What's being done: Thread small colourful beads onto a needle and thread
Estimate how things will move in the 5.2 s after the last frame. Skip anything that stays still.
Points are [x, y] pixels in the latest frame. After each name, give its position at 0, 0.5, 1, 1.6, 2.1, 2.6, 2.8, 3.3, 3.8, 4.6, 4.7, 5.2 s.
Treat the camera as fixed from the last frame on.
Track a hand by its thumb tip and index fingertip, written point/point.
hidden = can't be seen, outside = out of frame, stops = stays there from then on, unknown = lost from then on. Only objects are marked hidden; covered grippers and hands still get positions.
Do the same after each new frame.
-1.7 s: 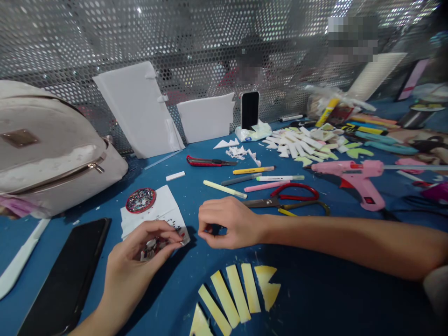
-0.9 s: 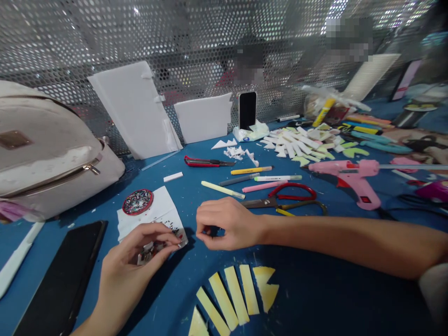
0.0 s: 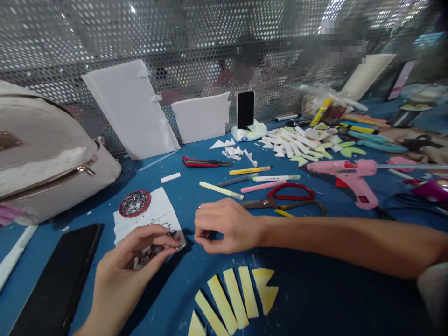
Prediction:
left hand: [171, 246]/[164, 232] [170, 245]/[164, 233] [171, 246]/[164, 235] [171, 246]/[167, 233] [169, 246]/[166, 235] [171, 248]/[169, 238] [171, 248]/[167, 238] [173, 250]/[170, 241] [172, 248]/[170, 239] [172, 247]/[169, 236] stops

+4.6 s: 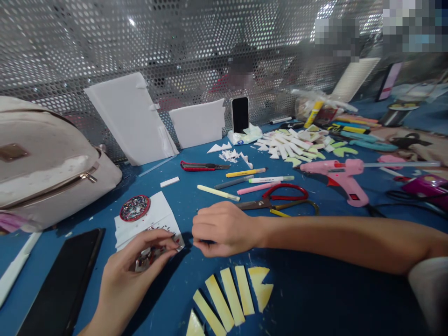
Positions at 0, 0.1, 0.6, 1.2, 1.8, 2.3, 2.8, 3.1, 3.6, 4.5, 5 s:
needle with beaded thread: [190, 245] [190, 245] [190, 244] [190, 243] [191, 243] [190, 245] [191, 243] [188, 238] [187, 234] [190, 244] [187, 232]
left hand: [171, 249]/[168, 238] [171, 248]/[169, 238] [172, 248]/[170, 237] [171, 248]/[168, 237] [171, 248]/[168, 236] [171, 250]/[170, 239] [171, 250]/[168, 240] [172, 246]/[172, 242] [172, 240]/[176, 251] [173, 253]/[182, 257] [174, 252]/[174, 247]
right hand: [195, 239]/[201, 239] [195, 239]/[201, 239] [195, 238]/[201, 239] [196, 238]/[201, 238] [195, 237]/[202, 238] [195, 241]/[202, 240] [195, 237]/[201, 238] [191, 237]/[195, 236] [189, 234]/[196, 232] [188, 244]/[200, 243] [189, 231]/[199, 233]

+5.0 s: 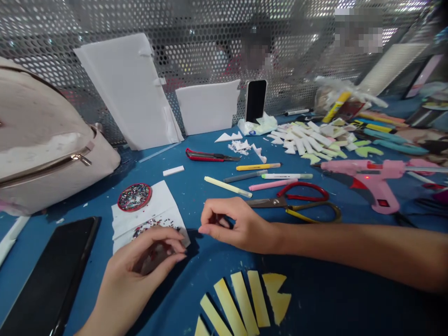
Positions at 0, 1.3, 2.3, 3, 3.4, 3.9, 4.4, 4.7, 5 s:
needle with beaded thread: [197, 231] [195, 258] [193, 257] [193, 262] [193, 261] [196, 232] [204, 214] [203, 219] [199, 220]
left hand: [179, 251]/[179, 246] [176, 253]/[173, 235] [176, 252]/[175, 235] [179, 255]/[179, 241] [182, 250]/[192, 259] [185, 232]/[193, 241] [199, 231]/[194, 222] [196, 228]/[193, 232] [195, 226]/[192, 231]
right hand: [199, 231]/[210, 234] [198, 264]/[213, 260] [198, 261]/[213, 260] [196, 264]/[210, 259] [193, 271]/[204, 258] [199, 225]/[194, 226] [206, 210]/[208, 214] [205, 217]/[207, 220] [204, 216]/[205, 220]

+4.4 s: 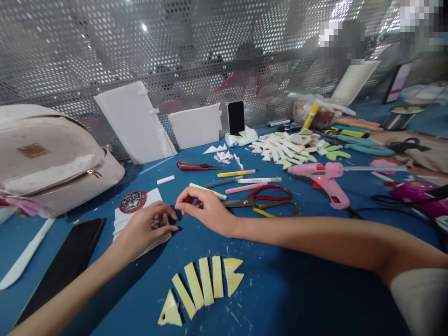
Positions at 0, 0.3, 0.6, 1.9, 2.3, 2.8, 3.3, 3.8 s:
needle with beaded thread: [176, 208] [174, 212] [172, 213] [171, 233] [172, 233] [172, 237] [172, 241] [188, 225]
left hand: [178, 225]/[176, 219] [177, 224]/[176, 228] [174, 220]/[173, 225] [165, 235]/[162, 228] [166, 235]/[163, 228] [167, 235]/[167, 240] [164, 234]/[170, 236] [179, 298]/[187, 314]
right hand: [176, 204]/[180, 209] [174, 210]/[178, 213] [175, 210]/[177, 214] [177, 233]/[181, 236] [178, 235]/[181, 238] [177, 238]/[179, 241] [169, 244]/[178, 239] [175, 206]/[179, 209]

